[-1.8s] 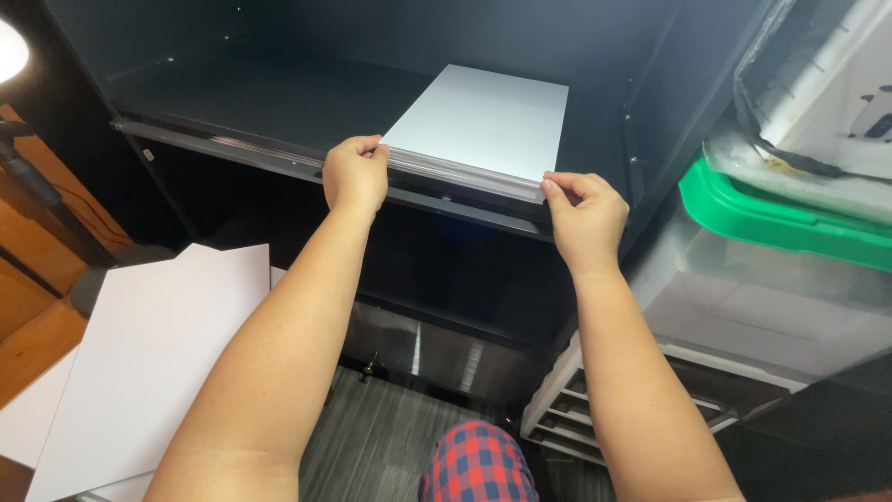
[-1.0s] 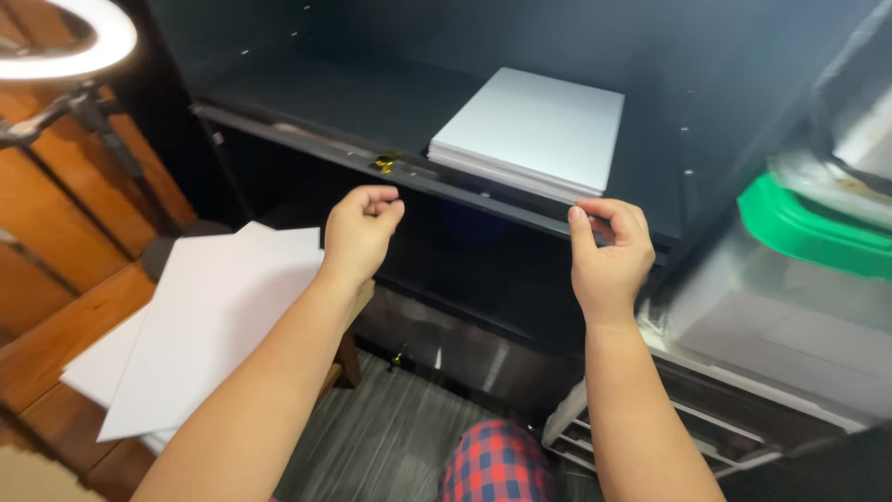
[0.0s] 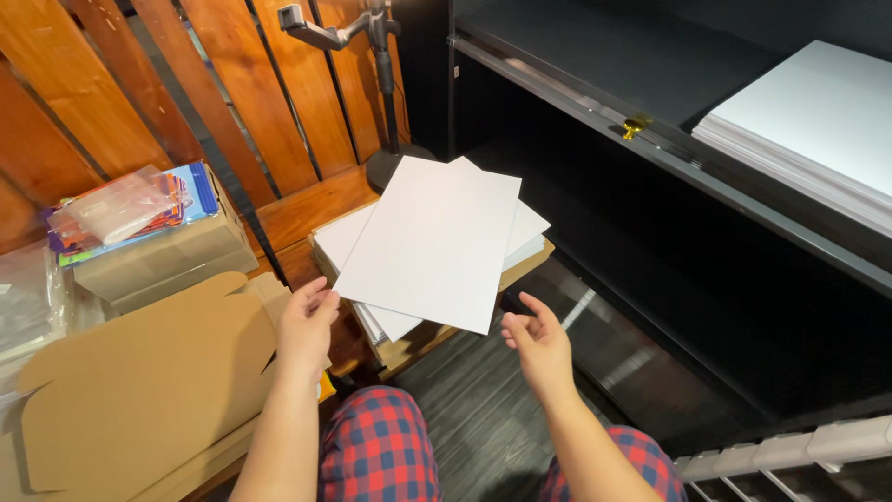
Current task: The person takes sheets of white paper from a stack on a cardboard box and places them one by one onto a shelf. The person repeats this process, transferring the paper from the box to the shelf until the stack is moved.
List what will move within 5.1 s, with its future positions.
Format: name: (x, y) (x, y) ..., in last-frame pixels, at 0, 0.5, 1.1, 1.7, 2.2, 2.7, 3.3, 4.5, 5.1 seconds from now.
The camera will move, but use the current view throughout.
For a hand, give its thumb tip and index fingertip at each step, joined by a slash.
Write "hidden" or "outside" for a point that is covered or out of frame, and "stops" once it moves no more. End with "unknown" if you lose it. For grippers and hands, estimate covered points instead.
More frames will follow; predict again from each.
white paper sheet: (435, 240) (428, 238) (426, 238) (414, 236) (411, 236) (411, 234) (409, 235) (465, 147) (739, 101)
left hand: (336, 296)/(323, 284) (348, 291)/(329, 275) (349, 292)/(331, 275) (348, 301)/(331, 292) (351, 304)/(330, 277) (351, 304)/(331, 283) (361, 310)/(328, 280) (397, 226)/(359, 190) (616, 160)/(582, 118)
right hand: (508, 317)/(521, 295) (475, 321)/(506, 292) (473, 321)/(495, 293) (488, 307)/(494, 286) (487, 302)/(493, 280) (489, 300)/(494, 281) (483, 307)/(493, 280) (546, 232)/(558, 200) (806, 221)/(827, 192)

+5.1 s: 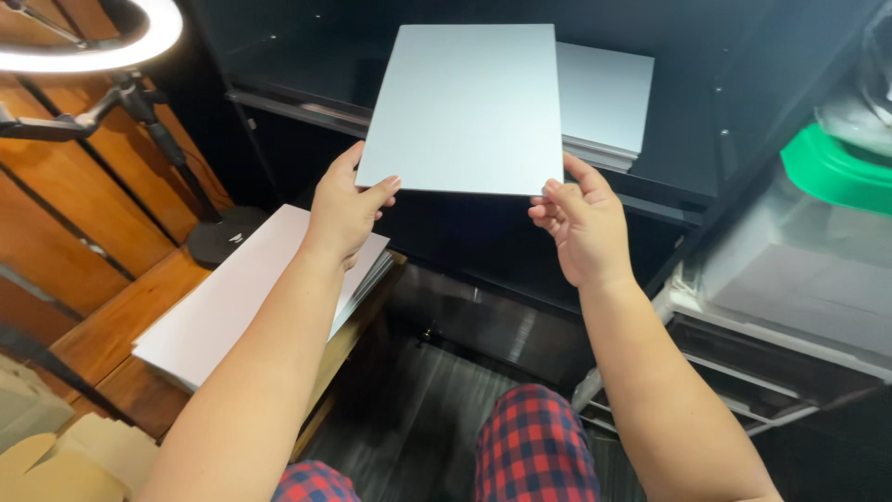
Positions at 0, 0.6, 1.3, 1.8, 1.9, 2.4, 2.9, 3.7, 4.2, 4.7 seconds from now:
white paper sheet: (468, 105) (549, 118) (550, 117) (553, 111) (558, 106) (561, 94) (562, 90) (564, 91) stops
left hand: (398, 176)/(361, 146) (475, 156)/(445, 133) (442, 158)/(430, 145) (491, 176)/(468, 146) (496, 175)/(471, 141) (502, 165)/(476, 121) (508, 162)/(481, 115) (502, 169)/(474, 121) (303, 306)/(268, 283) (208, 382)/(175, 369)
right hand: (550, 182)/(557, 155) (623, 187)/(631, 170) (612, 201)/(636, 182) (620, 185)/(626, 177) (624, 180)/(630, 171) (627, 158)/(631, 146) (625, 152)/(629, 140) (641, 150)/(648, 134) (565, 238)/(564, 230) (386, 311)/(379, 302)

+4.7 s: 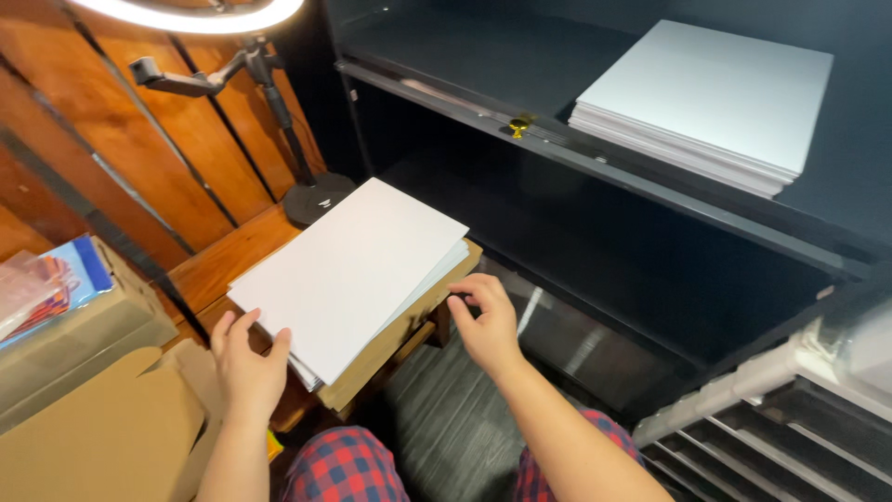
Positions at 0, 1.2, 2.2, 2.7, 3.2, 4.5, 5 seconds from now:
white paper sheet: (351, 273) (351, 273) (344, 273) (338, 276) (347, 275) (343, 266) (334, 225)
white paper sheet: hidden hidden hidden hidden (270, 355) (343, 273) (343, 273)
left hand: (282, 332)/(257, 314) (278, 335)/(263, 316) (248, 305)/(215, 294) (248, 305)/(224, 294) (258, 316)/(231, 310) (276, 347)/(261, 327) (262, 316)/(240, 292)
right hand: (453, 299)/(448, 289) (381, 352)/(371, 308) (367, 349)/(386, 339) (337, 362)/(349, 365) (359, 361)/(369, 359) (422, 323)/(428, 305) (423, 285)/(426, 263)

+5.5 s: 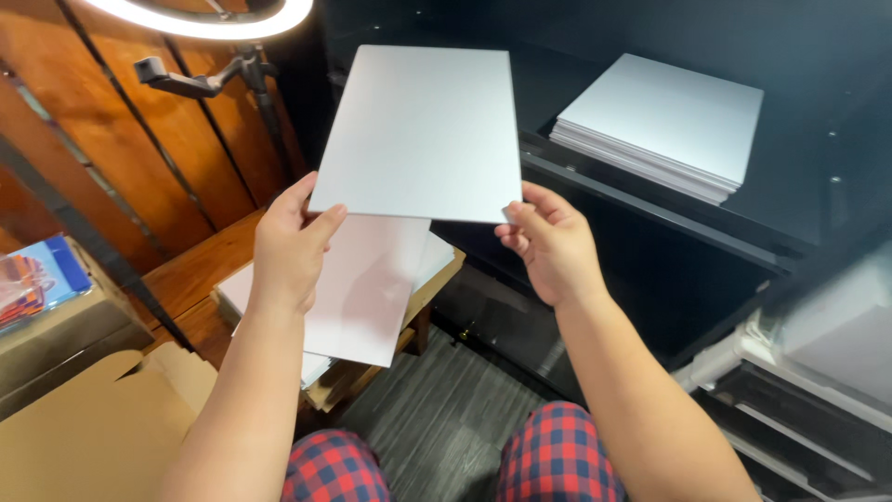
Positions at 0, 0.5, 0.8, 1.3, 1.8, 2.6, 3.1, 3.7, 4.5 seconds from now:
white paper sheet: (425, 130) (600, 110) (645, 124) (663, 129) (663, 129) (673, 125) (680, 111) stops
left hand: (339, 207)/(312, 178) (508, 155)/(486, 127) (550, 159)/(526, 134) (560, 159)/(536, 136) (528, 163)/(512, 147) (541, 153)/(532, 141) (562, 135)/(546, 121) (568, 124)/(556, 118) (571, 125)/(560, 122)
right hand: (512, 206)/(513, 185) (670, 193)/(674, 177) (718, 207)/(719, 193) (728, 215)/(724, 206) (720, 231)/(768, 208) (720, 219)/(741, 209) (731, 190)/(746, 177) (732, 180)/(740, 172) (738, 180)/(744, 177)

